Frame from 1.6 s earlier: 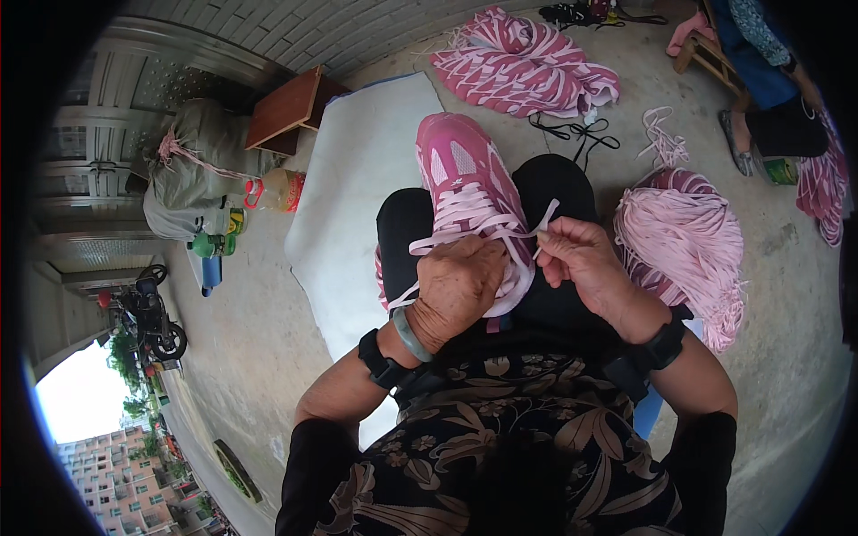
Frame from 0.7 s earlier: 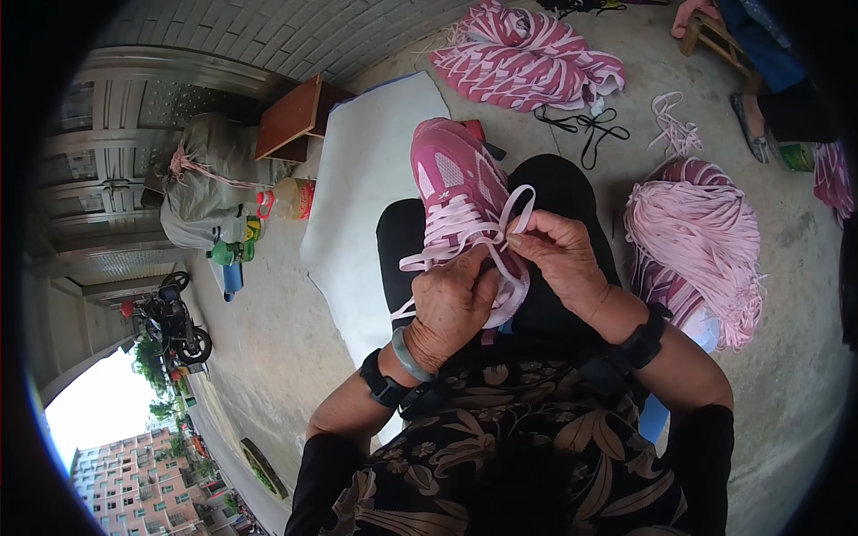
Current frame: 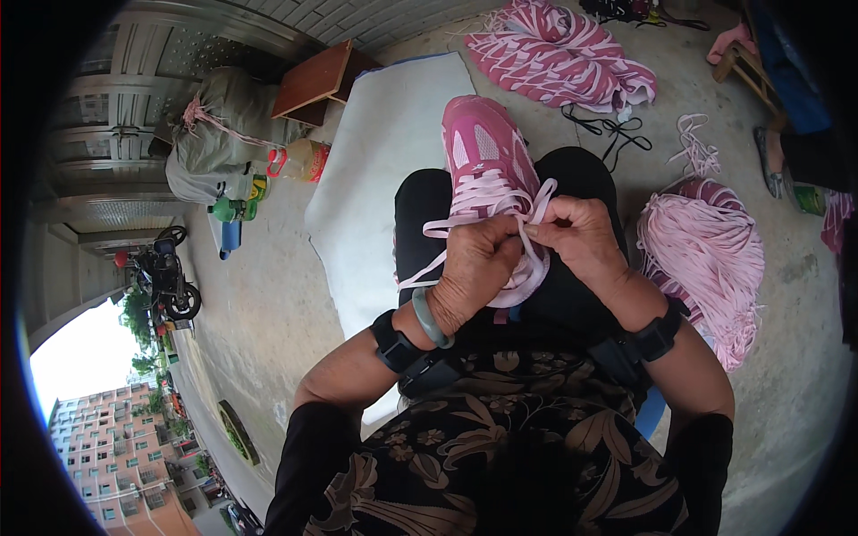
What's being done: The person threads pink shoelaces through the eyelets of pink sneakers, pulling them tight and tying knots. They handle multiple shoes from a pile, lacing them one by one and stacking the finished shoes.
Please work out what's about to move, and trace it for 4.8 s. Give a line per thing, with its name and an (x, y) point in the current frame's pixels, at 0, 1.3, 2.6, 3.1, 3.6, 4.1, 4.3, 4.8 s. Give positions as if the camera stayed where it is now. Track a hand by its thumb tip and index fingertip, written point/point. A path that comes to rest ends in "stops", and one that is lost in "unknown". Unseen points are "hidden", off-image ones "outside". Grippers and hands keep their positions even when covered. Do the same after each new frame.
bundle of laced pink sneaker uppers: (488, 174) (461, 176) (511, 145) (528, 138) stops
pink shoelace: (507, 212) (456, 238) (436, 224) (445, 224) (447, 243) (440, 231) stops
left hand: (514, 245)/(524, 233) (418, 273)/(419, 261) (462, 226)/(465, 227) (467, 232)/(462, 221) (443, 227)/(449, 231) (361, 240)/(363, 237) (382, 248)/(384, 248) (430, 299)/(441, 294)
right hand: (530, 230)/(541, 232) (564, 213)/(569, 207) (487, 252)/(481, 252) (477, 249)/(472, 245) (552, 283)/(543, 287) (608, 233)/(605, 235) (616, 229)/(611, 233) (602, 224)/(602, 236)

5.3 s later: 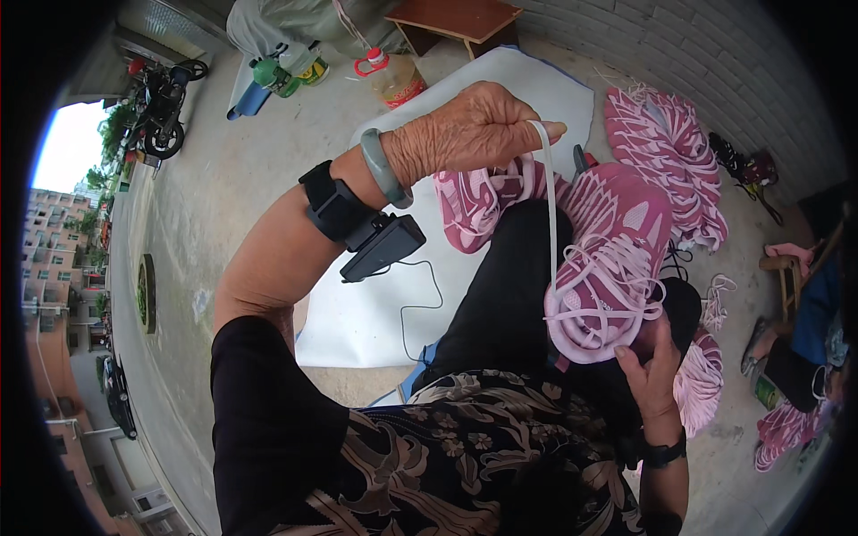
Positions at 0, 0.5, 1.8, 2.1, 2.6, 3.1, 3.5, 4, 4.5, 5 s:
bundle of laced pink sneaker uppers: (603, 221) (612, 149) (408, 198) (385, 190) (387, 197) stops
bundle of unlaced pink sneaker uppers: (668, 158) (668, 158) (668, 158) (668, 158) (668, 158) (668, 158) (660, 144) (663, 130) (584, 166) (587, 169)
right hand: (622, 345)/(654, 302) (667, 314)/(658, 309) (666, 335)/(665, 328) (667, 338)/(667, 332) (753, 294)/(749, 294) (699, 195)/(697, 195) (643, 132)/(652, 118) (668, 127)/(669, 116) (565, 189)/(562, 185) (577, 175)/(564, 166)

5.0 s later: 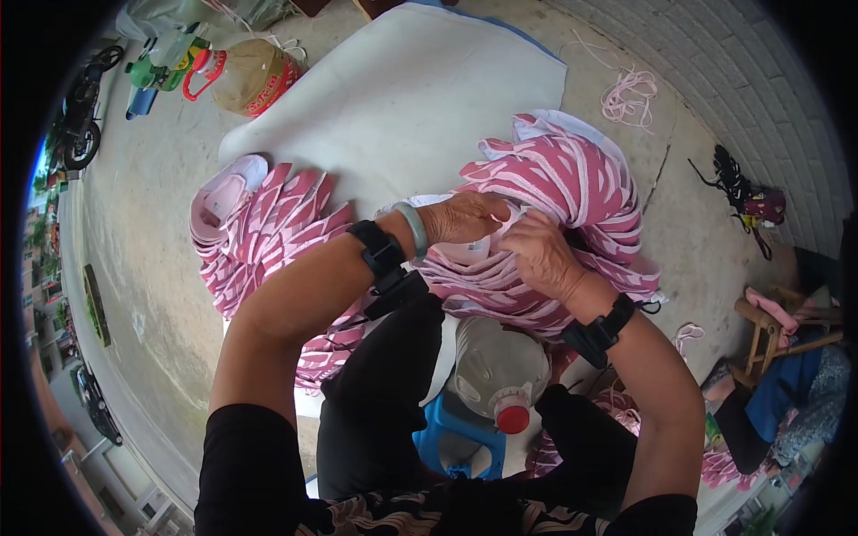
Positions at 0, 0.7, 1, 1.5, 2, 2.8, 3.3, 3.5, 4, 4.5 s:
bundle of unlaced pink sneaker uppers: (543, 228) (543, 235) (540, 232) (548, 231) (552, 227) (543, 218) (541, 224) (559, 223) (550, 224) (535, 232)
white tie string: (511, 218) (559, 206) (552, 189) (553, 185) (570, 212) (569, 195) (569, 198) (576, 179) (567, 152) (549, 160)
left hand: (498, 226)/(507, 219) (549, 217)/(550, 227) (538, 197)/(538, 196) (579, 124)/(563, 149) (613, 163)/(600, 185) (559, 272)/(552, 267) (550, 189)/(545, 189) (564, 163)/(564, 182) (598, 71)/(593, 105) (545, 179)/(546, 181)
right hand: (524, 248)/(505, 231) (619, 194)/(606, 164) (588, 201)/(578, 173) (574, 217)/(569, 208) (568, 177)/(562, 184) (595, 165)/(572, 178) (603, 163)/(579, 179) (597, 160)/(573, 169) (563, 159)/(555, 160) (560, 132)/(545, 144)

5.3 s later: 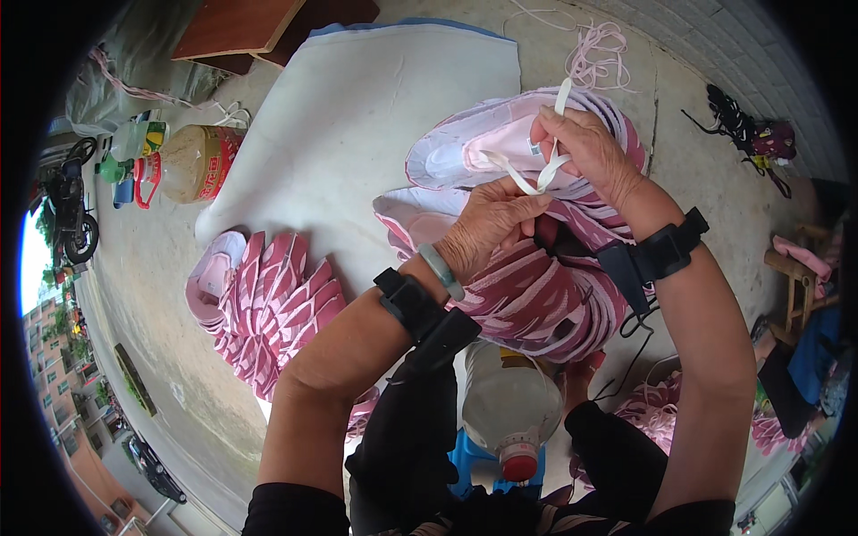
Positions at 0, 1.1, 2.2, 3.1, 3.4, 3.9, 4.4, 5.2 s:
bundle of unlaced pink sneaker uppers: (530, 241) (511, 235) (511, 239) (541, 239) (543, 242) (543, 236) (545, 228) (562, 240)
white tie string: (539, 174) (468, 176) (476, 158) (498, 200) (505, 173) (523, 158) (545, 160) (568, 198)
left hand: (547, 195)/(547, 205) (443, 190)/(471, 200) (474, 164)/(465, 193) (475, 194)/(491, 172) (482, 160)/(492, 134) (497, 147)/(511, 123) (535, 168)/(536, 164) (534, 224)/(534, 221)
right hand: (543, 111)/(538, 140) (489, 161)/(477, 168) (492, 163)/(493, 156) (513, 181)/(496, 187) (516, 146)/(497, 156) (531, 144)/(520, 154) (571, 131)/(557, 140) (588, 153)/(581, 152)

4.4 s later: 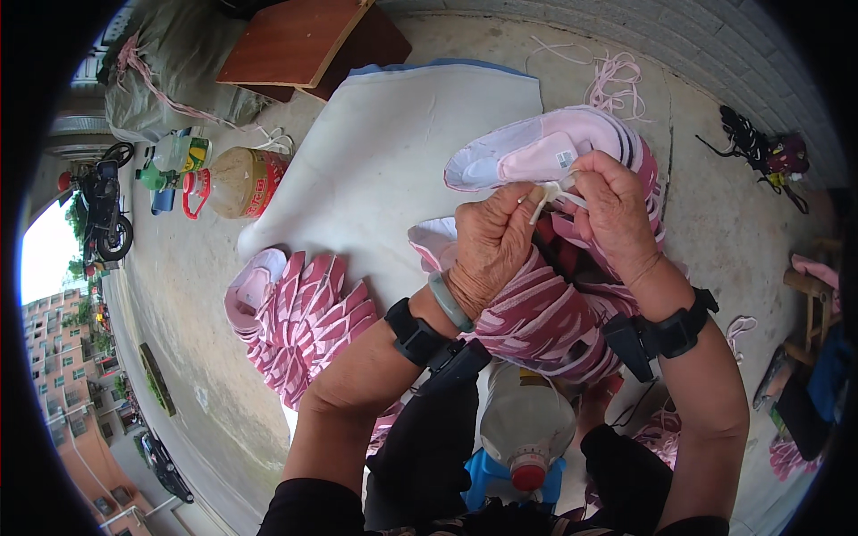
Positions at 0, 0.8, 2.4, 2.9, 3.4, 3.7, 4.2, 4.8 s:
bundle of unlaced pink sneaker uppers: (552, 255) (571, 266) outside (327, 422) (314, 420) (321, 414) (331, 392) (370, 368)
white tie string: (552, 194) (575, 228) hidden (394, 419) (398, 476) (436, 487) hidden hidden
single unlaced pink sneaker upper: hidden hidden hidden hidden hidden (407, 380) (403, 382) (450, 343)
left hand: (542, 202)/(544, 198) (545, 252)/(545, 249) unknown
right hand: (574, 168)/(563, 176) (593, 186)/(587, 186) outside (422, 420)/(412, 400) (356, 390)/(391, 364) (390, 437)/(400, 414) (409, 443)/(424, 427) (431, 410)/(420, 390)

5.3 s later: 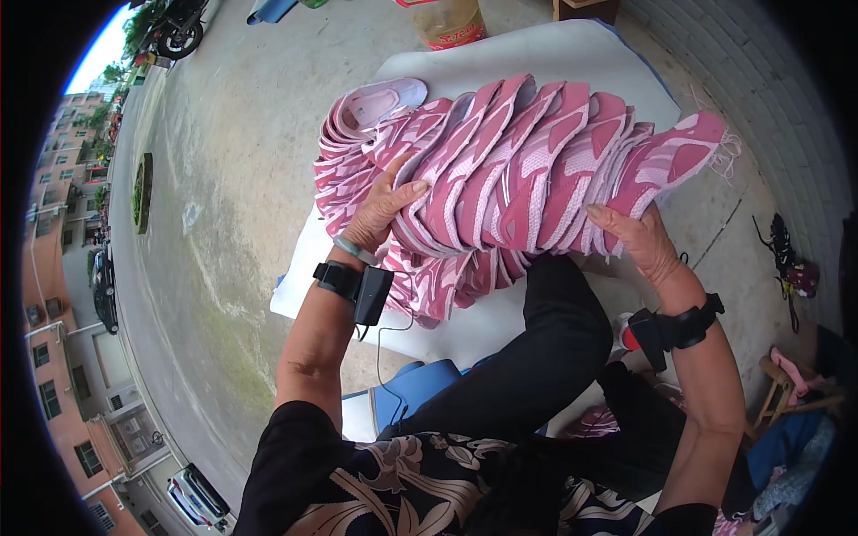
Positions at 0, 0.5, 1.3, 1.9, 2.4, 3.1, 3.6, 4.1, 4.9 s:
bundle of unlaced pink sneaker uppers: (516, 174) (531, 136) (496, 266) (505, 266) (519, 243) (492, 254) (509, 234) (512, 250) (459, 241)
single unlaced pink sneaker upper: (666, 161) hidden (575, 206) (594, 203) (597, 243) (592, 245) (561, 218) (579, 260) (641, 322)
left hand: (424, 185)/(416, 156) (295, 296)/(298, 171) (404, 317)/(411, 284) (523, 245)/(526, 217) (529, 254)/(549, 255) (526, 289)/(531, 279) (515, 256)/(513, 239) (522, 290)/(527, 268) (595, 322)/(593, 302)
right hand: (594, 213)/(591, 190) (787, 285)/(774, 232) (529, 292)/(529, 246) (556, 290)/(562, 262) (548, 317)/(558, 294) (567, 313)/(576, 294) (757, 388)/(752, 384) outside outside

